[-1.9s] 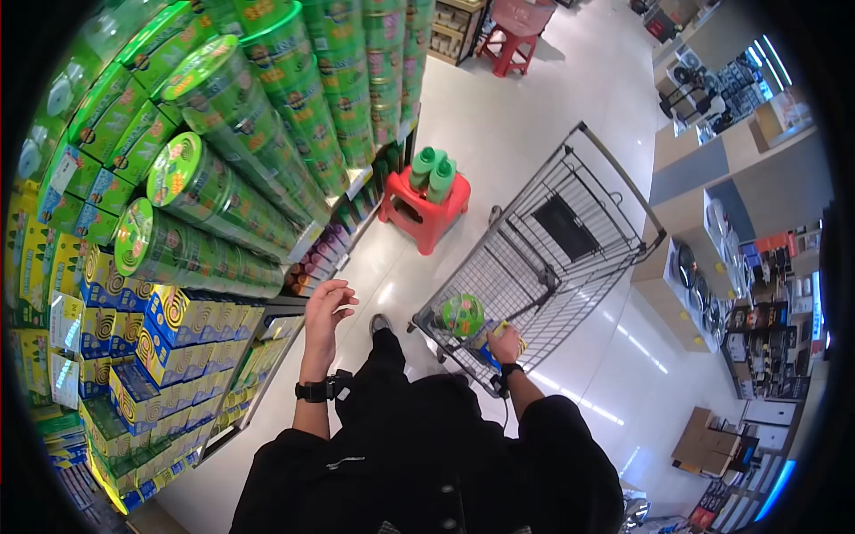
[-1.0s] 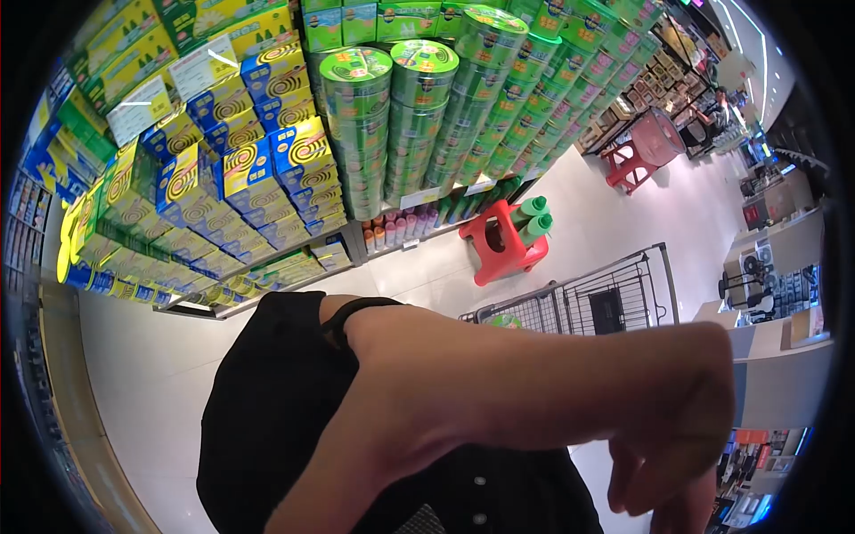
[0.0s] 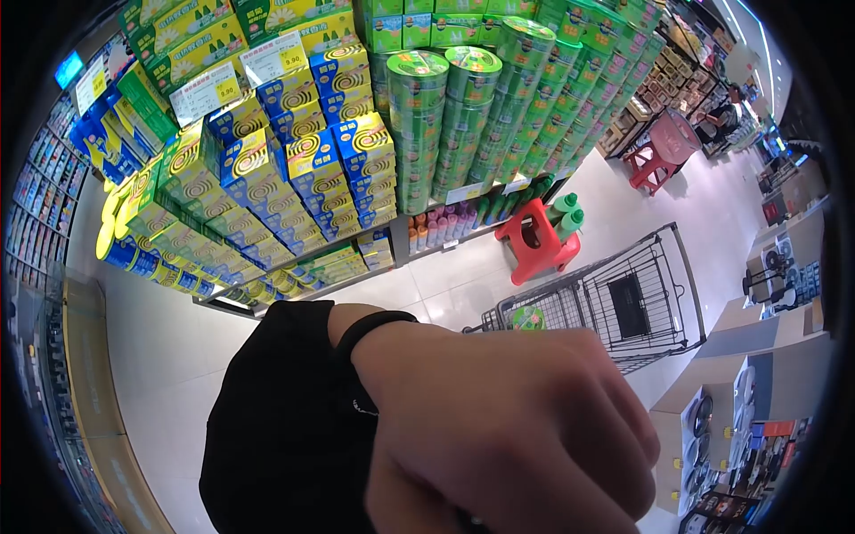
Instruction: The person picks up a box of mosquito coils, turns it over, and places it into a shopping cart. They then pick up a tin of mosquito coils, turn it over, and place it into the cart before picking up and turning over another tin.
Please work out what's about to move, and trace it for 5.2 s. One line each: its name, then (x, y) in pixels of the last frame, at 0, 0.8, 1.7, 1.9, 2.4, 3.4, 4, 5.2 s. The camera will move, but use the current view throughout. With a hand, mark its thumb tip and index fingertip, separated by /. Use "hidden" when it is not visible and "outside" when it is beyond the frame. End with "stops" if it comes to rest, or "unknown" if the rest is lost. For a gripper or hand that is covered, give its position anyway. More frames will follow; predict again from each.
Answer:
blue and yellow mosquito coil box: (248, 160) (248, 160) (249, 161) (249, 162) (254, 175) (317, 135) stops
metal wire shopping cart: (598, 307) (553, 301) (545, 280) stops
left hand: outside (257, 156)/(247, 155) (227, 193)/(238, 202) (226, 192)/(239, 200) (240, 204)/(241, 202) (299, 155)/(284, 135) stops
right hand: (487, 352)/(513, 356) (453, 335)/(483, 336) (260, 162)/(274, 162) (261, 162)/(272, 161) (273, 187)/(277, 162) (329, 129)/(330, 125) stops

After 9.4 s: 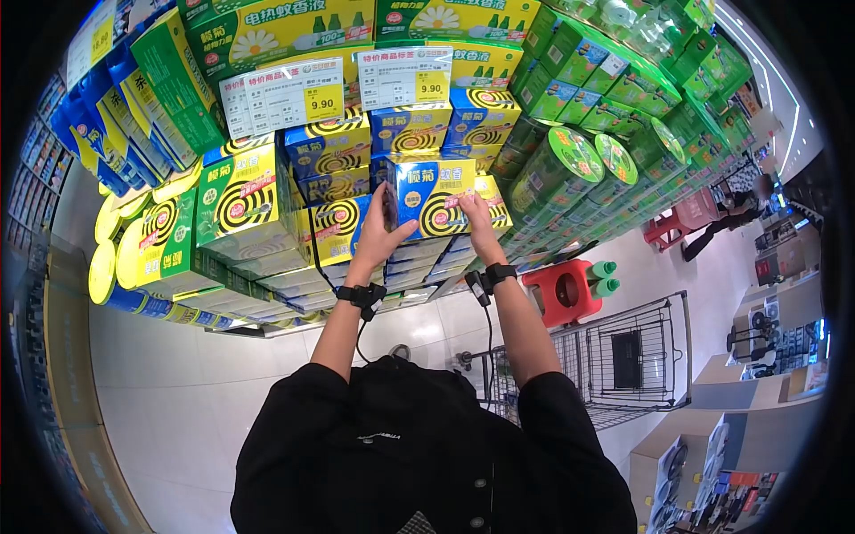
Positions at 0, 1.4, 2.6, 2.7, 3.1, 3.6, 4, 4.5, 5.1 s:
blue and yellow mosquito coil box: (434, 199) (431, 198) (418, 213) (421, 220) (478, 294) (558, 370) (585, 378) (595, 373) (564, 354)
left hand: (415, 223)/(386, 186) (415, 223)/(389, 185) (391, 224)/(386, 195) (389, 231)/(387, 201) (455, 308)/(447, 260) (530, 375)/(539, 347) (549, 391)/(554, 377) (534, 390)/(532, 377) (561, 346)/(566, 328)
right hand: (462, 197)/(453, 190) (460, 197)/(453, 187) (450, 251)/(480, 209) (456, 267)/(490, 220) (497, 335)/(528, 296) (566, 394)/(565, 378) (589, 396)/(573, 395) (600, 381)/(585, 385) (566, 359)/(559, 363)

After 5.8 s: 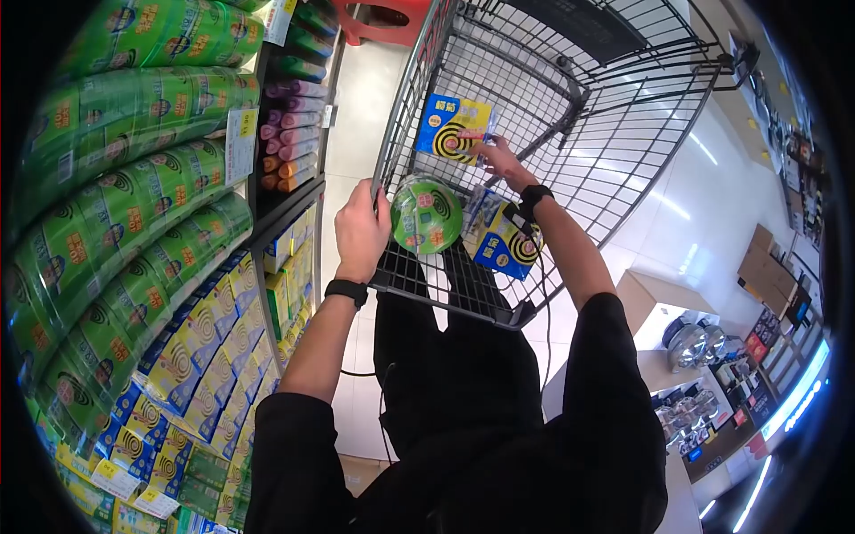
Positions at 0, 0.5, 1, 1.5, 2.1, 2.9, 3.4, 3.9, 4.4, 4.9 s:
metal wire shopping cart: (514, 147) (524, 146) (517, 143) (517, 141) (524, 149) (548, 93) (536, 60) stops
left hand: (382, 192)/(377, 190) (386, 197)/(383, 194) (384, 201)/(379, 195) (383, 204)/(378, 198) (383, 203)/(378, 196) (382, 217)/(372, 205) (347, 352)/(347, 344) (283, 412)/(281, 402) (244, 442)/(241, 432) (238, 446)/(235, 437)
right hand: (471, 152)/(490, 141) (464, 111)/(486, 110) (459, 98)/(470, 110) (462, 98)/(470, 106) (461, 98)/(469, 109) (486, 209)/(490, 196) (457, 341)/(457, 330) outside outside outside

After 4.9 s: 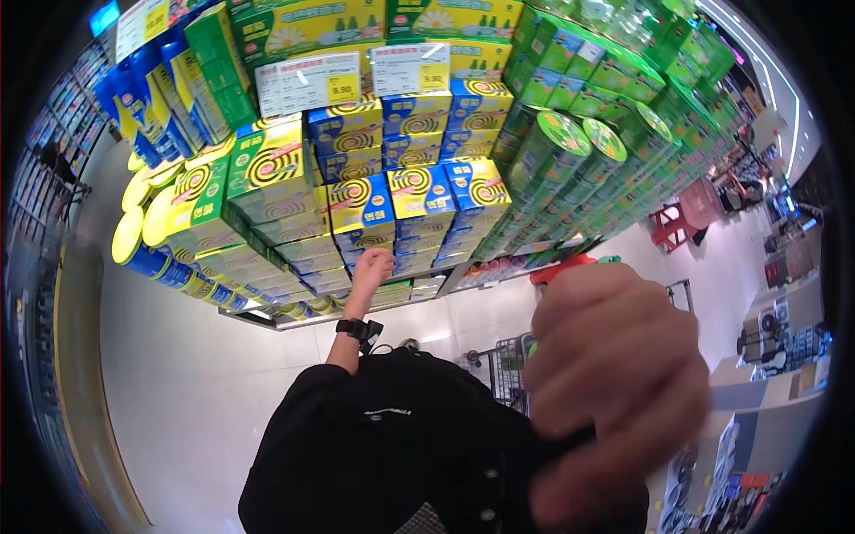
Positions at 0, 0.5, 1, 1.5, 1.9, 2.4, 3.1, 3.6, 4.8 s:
round green mosquito coil tin: (540, 356) (540, 356) (540, 356) (540, 356) (541, 356) (533, 354) (536, 355) (568, 364) (584, 330)
left hand: (387, 254)/(389, 252) (361, 228)/(353, 214) (363, 235)/(345, 213) (446, 279)/(447, 266) (480, 334)/(480, 323) (459, 366)/(452, 358) (459, 369)/(453, 360) (504, 322)/(501, 311) (586, 299)/(590, 307)
right hand: (554, 504)/(547, 479) (512, 295)/(509, 285) (526, 378)/(525, 380) (547, 397)/(555, 400) (543, 374)/(563, 368) (535, 349)/(565, 338) (534, 355)/(560, 344) (586, 365)/(587, 363) (615, 349)/(639, 325)

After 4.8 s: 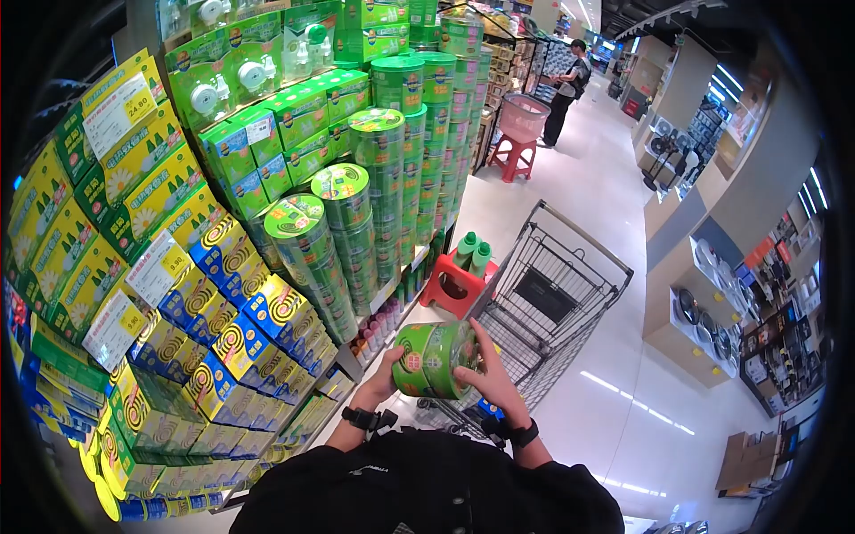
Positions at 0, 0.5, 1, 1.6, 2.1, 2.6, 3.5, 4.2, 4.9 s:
round green mosquito coil tin: (434, 359) (419, 327) (412, 310) (364, 188) (336, 170) (335, 161) (335, 161) hidden hidden
metal wire shopping cart: (537, 314) (537, 314) (537, 314) (537, 314) (537, 314) (537, 314) (537, 314) (520, 347) (518, 351)
left hand: (400, 346)/(422, 338) (360, 319)/(411, 313) (348, 322)/(396, 303) (323, 335)/(354, 330) (296, 351)/(322, 342) (308, 353)/(333, 346) (464, 366)/(465, 370) (482, 375)/(478, 367) (468, 390)/(457, 364)
right hand: (455, 370)/(473, 323) (415, 377)/(469, 306) (425, 337)/(449, 281) (363, 193)/(397, 168) (316, 183)/(361, 141) (362, 216)/(387, 183) (523, 404)/(545, 396) (522, 411)/(518, 417) (522, 411)/(518, 415)

